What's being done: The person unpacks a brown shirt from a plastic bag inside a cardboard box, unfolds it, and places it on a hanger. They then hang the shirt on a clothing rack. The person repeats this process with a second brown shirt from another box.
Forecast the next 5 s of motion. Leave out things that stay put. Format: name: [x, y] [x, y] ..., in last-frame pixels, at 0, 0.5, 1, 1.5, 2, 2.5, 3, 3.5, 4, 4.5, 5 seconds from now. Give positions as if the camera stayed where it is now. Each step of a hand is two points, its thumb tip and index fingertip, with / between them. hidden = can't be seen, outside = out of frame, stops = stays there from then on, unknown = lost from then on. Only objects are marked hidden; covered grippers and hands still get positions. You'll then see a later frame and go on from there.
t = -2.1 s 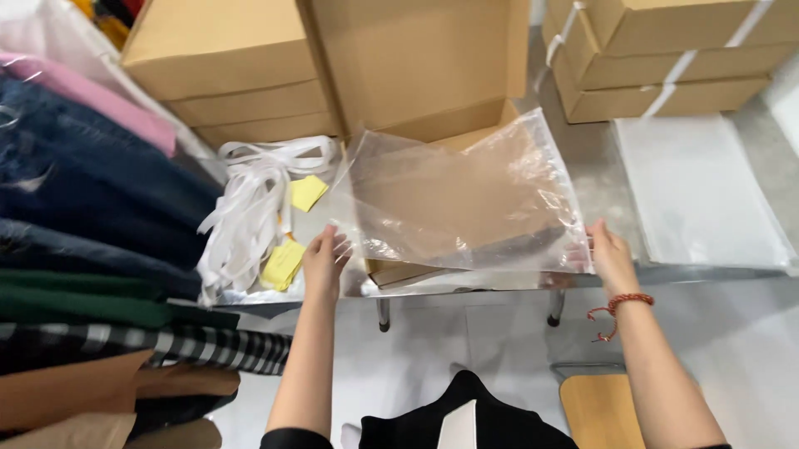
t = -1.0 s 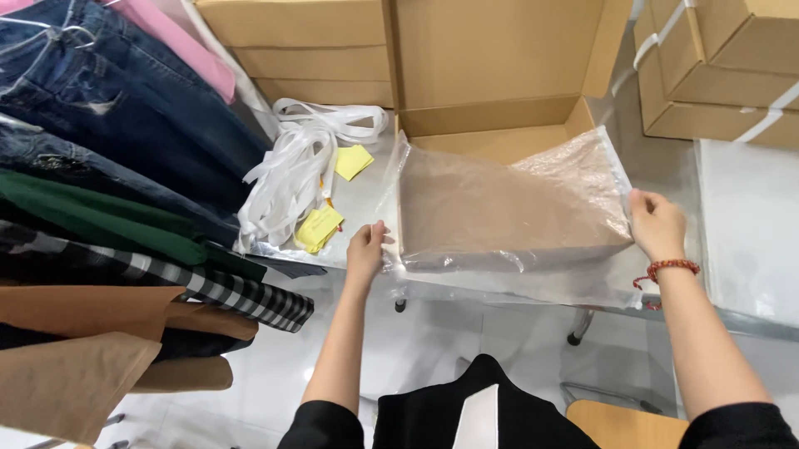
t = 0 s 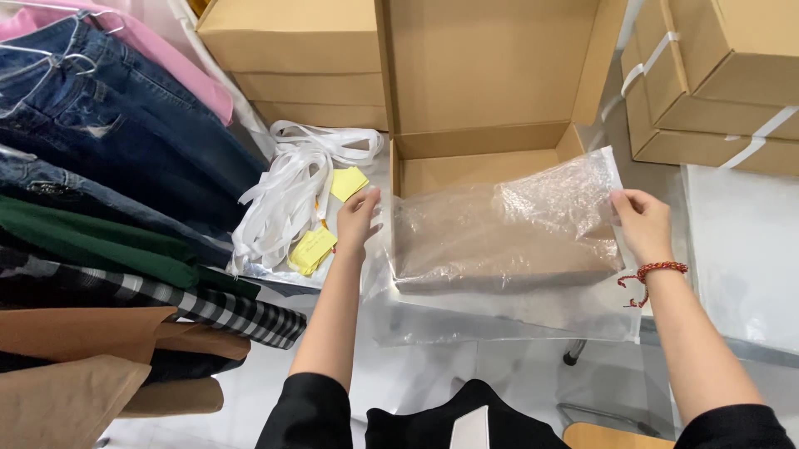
clear plastic zip bag: [506, 256] [504, 242] [513, 245] [509, 251] [471, 267] [410, 279] [492, 252] [478, 268] [536, 280] [583, 299] [465, 278]
left hand: [377, 189]/[377, 196] [354, 189]/[359, 196] [386, 244]/[385, 244] [589, 335]/[588, 316] [574, 275]/[581, 270] [522, 237]/[530, 245] [459, 209]/[465, 216] [556, 267]/[557, 272] [562, 260]/[557, 245] [551, 227]/[548, 239] [403, 151]/[422, 165]
right hand: [614, 193]/[607, 199] [640, 186]/[629, 192] [656, 239]/[641, 246] [642, 329]/[629, 357] [597, 264]/[604, 246] [528, 229]/[514, 226] [576, 216]/[581, 214] [656, 219]/[639, 219] [640, 290]/[616, 288] [720, 228]/[716, 195] [556, 262]/[530, 263]

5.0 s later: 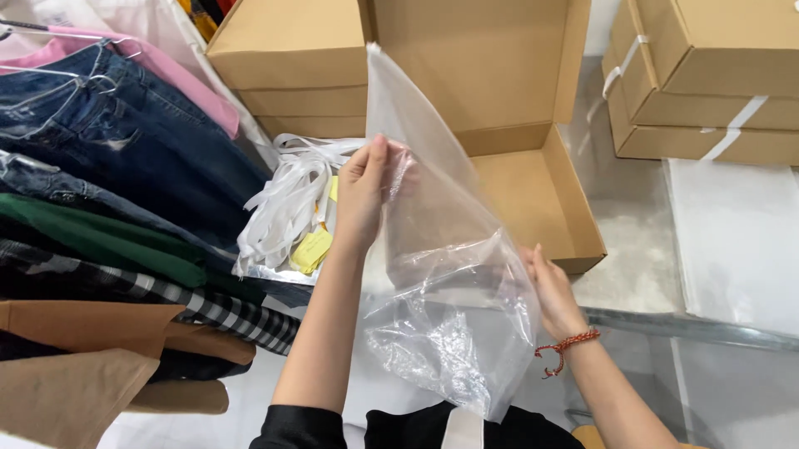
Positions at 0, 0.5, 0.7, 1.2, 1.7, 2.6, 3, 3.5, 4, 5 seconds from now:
clear plastic zip bag: [447, 262] [458, 290] [466, 252] [522, 223] [515, 209] [474, 143] [482, 129] [597, 171] [790, 213] [740, 215]
left hand: [380, 142]/[399, 155] [350, 200]/[366, 188] [339, 190]/[356, 194] [374, 163]/[385, 169] [396, 119]/[409, 115] [382, 64]/[393, 56] [390, 129]/[375, 89] [495, 137]/[500, 125] [657, 148]/[651, 154] [534, 155]/[543, 154]
right hand: [536, 247]/[514, 251] [571, 218]/[563, 222] [595, 196]/[582, 214] [705, 153]/[683, 167] [661, 188]/[639, 194] [624, 107]/[599, 104] [578, 136]/[576, 121] [696, 214]/[725, 177] outside [712, 221]/[775, 202]

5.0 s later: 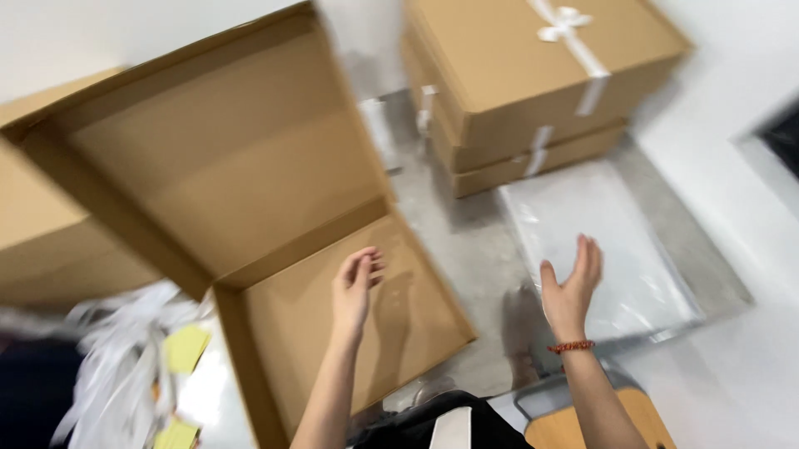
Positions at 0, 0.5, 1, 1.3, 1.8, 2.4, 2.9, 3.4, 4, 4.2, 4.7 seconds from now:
empty cardboard box: [300, 243] [314, 251] [309, 261] [311, 254] [330, 317] [336, 311] [326, 316] [287, 283] [321, 265] [326, 263] [332, 264]
left hand: [366, 259]/[375, 251] [237, 405]/[223, 390] [218, 407]/[211, 389] [107, 369]/outside outside [224, 408]/[196, 377] [197, 418]/[217, 385] outside/[56, 333] [154, 338]/[133, 304] [165, 334]/[152, 307] [163, 339]/[148, 301]
right hand: [545, 265]/[584, 236] [377, 153]/[398, 176] [398, 185]/[408, 213] [405, 182]/[419, 213] [433, 227]/[417, 204] [472, 304]/[456, 310] [469, 310]/[445, 275] [432, 260]/[421, 182] [439, 223]/[438, 173] [444, 220]/[442, 174] [450, 221]/[443, 180]

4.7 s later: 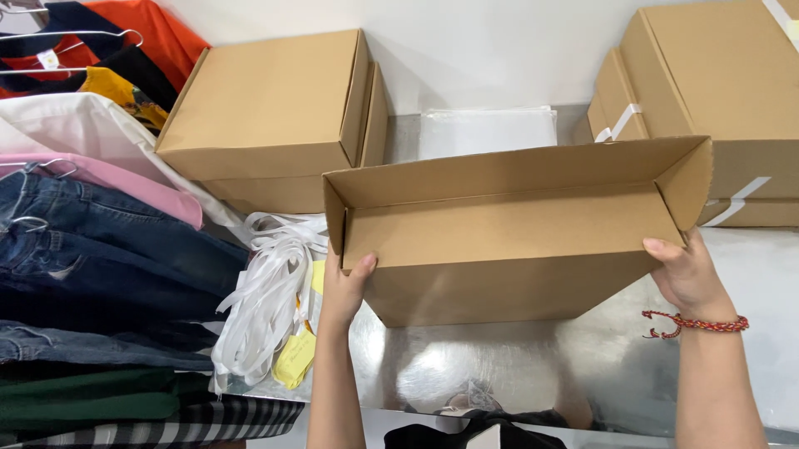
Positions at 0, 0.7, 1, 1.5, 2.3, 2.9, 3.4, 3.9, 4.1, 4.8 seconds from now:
empty cardboard box: [506, 243] [512, 251] [517, 263] [469, 154] [237, 77] [242, 70] [246, 78] stops
left hand: [372, 255]/[354, 223] [362, 249]/[344, 210] [360, 270]/[341, 230] [216, 264]/[207, 206] [155, 170]/[136, 162] [177, 151]/[129, 132] [171, 150]/[131, 135] [253, 186]/[220, 167] [312, 195]/[284, 174] [506, 223]/[512, 213]
right hand: [646, 240]/[646, 199] [655, 239]/[653, 195] [660, 252]/[638, 214] [649, 267]/[640, 241] [278, 106]/[308, 65] [294, 143]/[329, 103] [312, 141]/[334, 107] [370, 188]/[395, 158] [432, 205]/[453, 181] [766, 155]/[737, 180]

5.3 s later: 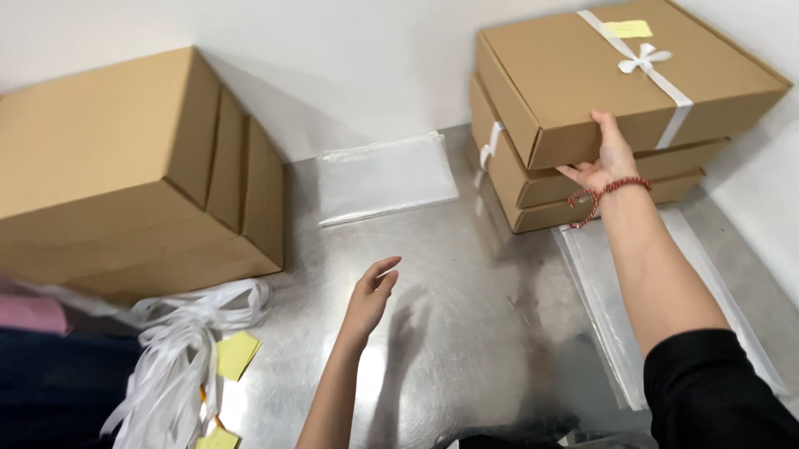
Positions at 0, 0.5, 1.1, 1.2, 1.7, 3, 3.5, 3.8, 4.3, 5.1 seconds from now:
cardboard box with brown shirt: [624, 75] [479, 143] [409, 281] [409, 293] [412, 304] stops
yellow sticky note: [627, 29] [627, 29] [627, 29] [627, 29] [424, 249] [243, 407] outside stops
white ribbon: [644, 59] [644, 59] [644, 59] [644, 59] [644, 59] [644, 59] [644, 59] [644, 59] [432, 305] [423, 332]
left hand: [395, 275]/[398, 259] [372, 238]/[354, 228] [301, 345]/[286, 309] [307, 351]/[298, 315] [321, 342]/[303, 327] [277, 445]/[283, 433] outside [298, 405]/[295, 389] [429, 324]/[419, 330] [401, 362]/[401, 360]
right hand: [587, 97]/[603, 136] [474, 237]/[475, 236] [488, 329]/[455, 319] [481, 307]/[459, 287] [434, 252]/[442, 235] [249, 402]/[246, 382] outside/[219, 419] [328, 329]/[323, 320] [433, 305]/[438, 292] [470, 284]/[472, 283]

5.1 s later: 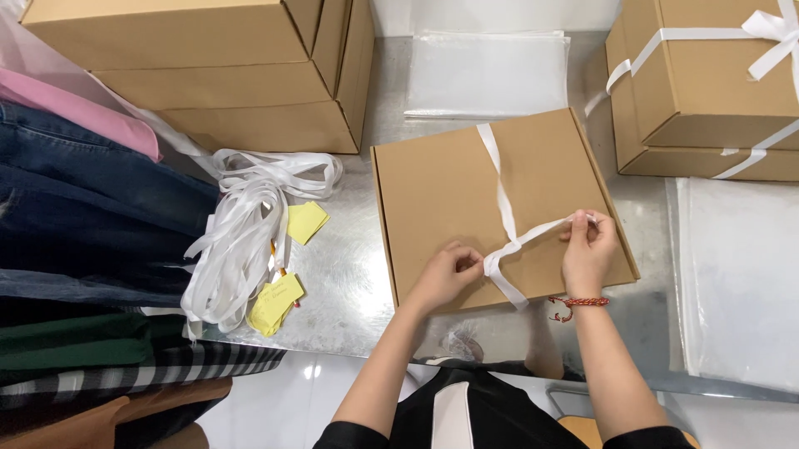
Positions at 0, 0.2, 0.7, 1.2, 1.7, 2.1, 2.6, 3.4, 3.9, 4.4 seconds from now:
cardboard box with brown shirt: [497, 210] [497, 210] [497, 210] [497, 210] [498, 216] [501, 226] [527, 241] [481, 161] [477, 145] [477, 145]
white ribbon: [509, 247] [495, 240] [513, 245] [489, 195] [348, 164] [364, 176] stops
left hand: [484, 268]/[483, 266] [479, 270]/[479, 271] [501, 213]/[499, 211] [484, 210]/[478, 190] [353, 200]/[312, 174] [396, 243]/[371, 208] [388, 261]/[384, 241] [413, 276]/[410, 241] [413, 262]/[426, 225] [404, 241]/[419, 206]
right hand: [577, 212]/[578, 212] [552, 230]/[567, 219] [564, 302]/[577, 277] [610, 302]/[603, 302] [591, 275]/[577, 292] [594, 275]/[583, 299] [675, 280]/[674, 263] [455, 100]/[460, 74] [494, 149]/[512, 117] [558, 262]/[558, 202]

